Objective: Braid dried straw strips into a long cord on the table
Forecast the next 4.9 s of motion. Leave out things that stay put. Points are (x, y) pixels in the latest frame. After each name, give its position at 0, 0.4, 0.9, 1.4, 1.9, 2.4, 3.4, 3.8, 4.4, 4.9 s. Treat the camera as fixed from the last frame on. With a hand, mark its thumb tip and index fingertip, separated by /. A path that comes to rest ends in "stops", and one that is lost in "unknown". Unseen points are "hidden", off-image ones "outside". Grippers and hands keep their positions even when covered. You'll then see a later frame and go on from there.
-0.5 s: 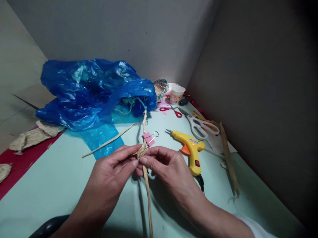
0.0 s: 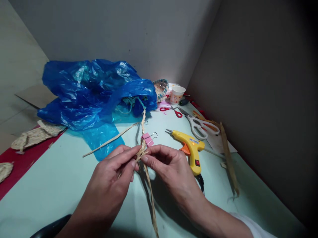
braided straw cord: (143, 149) (143, 149) (143, 149) (145, 148) (144, 153) (142, 155) (149, 144) (145, 148) (142, 149) (143, 150)
left hand: (141, 158)/(147, 149) (143, 157)/(148, 149) (141, 155)/(146, 148) (143, 158)/(144, 149) (137, 161)/(141, 163) (134, 159)/(135, 162) (147, 166)/(150, 164) (148, 155)/(155, 152) (147, 154)/(146, 146) (146, 153)/(142, 155)
right hand: (141, 154)/(141, 156) (144, 151)/(144, 157) (143, 151)/(142, 156) (141, 154)/(144, 158) (143, 157)/(144, 167) (142, 160)/(143, 168) (148, 148)/(148, 153) (147, 153)/(140, 158) (147, 158)/(140, 152) (146, 165)/(143, 161)

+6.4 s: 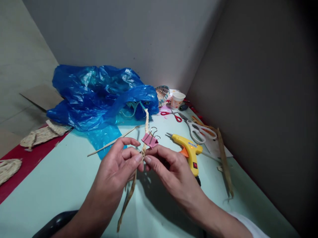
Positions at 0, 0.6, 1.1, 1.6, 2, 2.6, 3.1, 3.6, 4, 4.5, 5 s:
braided straw cord: (144, 151) (145, 153) (149, 151) (150, 148) (147, 150) (146, 152) (142, 151) (143, 157) (148, 173) (140, 153) (132, 142)
single dried straw strip: (113, 141) (113, 141) (113, 141) (113, 141) (113, 141) (113, 141) (113, 141) (113, 141) (104, 147) (110, 111) (188, 144)
left hand: (145, 152)/(139, 144) (146, 155)/(140, 155) (142, 158)/(144, 160) (143, 162)/(148, 161) (148, 168)/(152, 179) (151, 159)/(153, 154) (147, 155)/(145, 159) (145, 159)/(144, 170) (147, 161)/(153, 160) (140, 153)/(144, 159) (140, 144)/(134, 153)
right hand: (146, 157)/(140, 166) (142, 163)/(143, 166) (148, 157)/(150, 161) (150, 154)/(150, 161) (149, 155)/(151, 162) (149, 156)/(147, 166) (148, 161)/(145, 165) (154, 160)/(157, 166) (113, 143)/(111, 146) (105, 75)/(103, 76) (207, 122)/(206, 124)

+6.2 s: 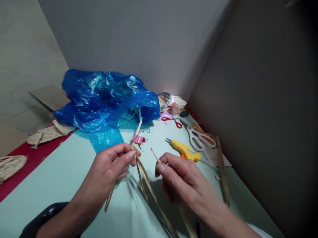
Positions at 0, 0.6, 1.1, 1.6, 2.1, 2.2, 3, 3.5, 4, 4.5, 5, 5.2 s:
braided straw cord: (133, 147) (140, 153) (141, 155) (136, 151) (132, 146) (134, 148) (135, 148) (136, 150) (139, 153) (141, 156) (138, 155) (138, 154)
single dried straw strip: (180, 205) (149, 168) (150, 166) (167, 201) (203, 172) (187, 192) (158, 169) (152, 172) (149, 168) (141, 171) (130, 185) (132, 208)
left hand: (138, 150)/(137, 158) (145, 160)/(143, 160) (147, 162)/(143, 160) (143, 154)/(141, 158) (138, 148)/(138, 155) (139, 151)/(140, 156) (139, 152)/(140, 154) (142, 154)/(141, 156) (146, 157)/(143, 161) (148, 160)/(147, 163) (145, 157)/(144, 161) (144, 158)/(144, 161)
right hand: (158, 165)/(164, 185) (151, 175)/(153, 185) (153, 173)/(157, 183) (159, 176)/(147, 190) (193, 138)/(184, 136) (167, 160)/(164, 167) (167, 182)/(174, 195) (158, 179)/(161, 182) (153, 173)/(156, 183) (145, 187)/(142, 186) (132, 191)/(135, 188) (148, 166)/(147, 161)

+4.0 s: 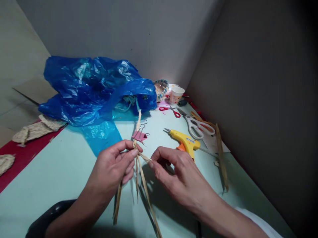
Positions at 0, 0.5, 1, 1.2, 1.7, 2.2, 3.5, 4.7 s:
braided straw cord: (135, 145) (138, 148) (135, 147) (135, 146) (140, 149) (138, 147) (146, 145) (137, 158)
pink binder clip: (140, 136) (140, 136) (140, 136) (140, 136) (140, 136) (140, 136) (140, 136) (136, 144)
single dried straw strip: (147, 159) (139, 163) (127, 178) (131, 201) hidden hidden hidden hidden
left hand: (143, 148)/(141, 152) (146, 152)/(145, 154) (142, 149)/(141, 153) (141, 150)/(141, 153) (146, 152)/(147, 154) (147, 151)/(145, 153) (141, 164)/(143, 171) (139, 148)/(138, 141)
right hand: (151, 164)/(155, 174) (144, 178)/(141, 178) (129, 185)/(133, 180) (145, 158)/(145, 153) (143, 159)/(142, 165) (140, 156)/(133, 162) (148, 153)/(144, 161) (139, 163)/(142, 180)

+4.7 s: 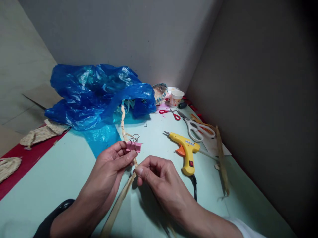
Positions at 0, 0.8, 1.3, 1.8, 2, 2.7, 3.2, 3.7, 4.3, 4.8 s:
braided straw cord: (135, 161) (145, 133) (146, 132) (146, 133) (145, 133) (147, 137) stops
pink binder clip: (134, 147) (146, 126) (147, 126) stops
left hand: (137, 151)/(136, 143) (150, 124)/(147, 125) (151, 126)/(148, 125) (151, 127)/(148, 127) (150, 128)/(145, 132) (145, 140)/(146, 148) (145, 141)/(144, 148) (146, 143)/(142, 149) (148, 143)/(140, 147) (146, 142)/(142, 150)
right hand: (136, 166)/(139, 182) (147, 138)/(145, 146) (149, 137)/(146, 143) (148, 138)/(146, 144) (148, 138)/(146, 145) (151, 142)/(147, 147) (156, 145)/(152, 148) (151, 157)/(146, 150) (150, 146)/(149, 147) (147, 140)/(148, 149)

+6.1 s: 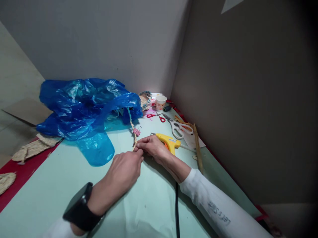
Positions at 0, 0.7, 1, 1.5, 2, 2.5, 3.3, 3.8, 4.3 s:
left hand: (139, 155)/(139, 159) (140, 145)/(139, 148) (138, 147)/(139, 150) (139, 145)/(132, 149) (138, 148)/(131, 150) (139, 148)/(132, 151) (135, 149)/(132, 159) (138, 154)/(137, 154) (143, 156)/(139, 160)
right hand: (138, 146)/(135, 150) (139, 145)/(134, 150) (140, 147)/(138, 153) (143, 147)/(142, 151) (139, 153)/(135, 154) (145, 143)/(140, 144) (140, 146)/(136, 151) (140, 147)/(140, 154) (138, 149)/(135, 155)

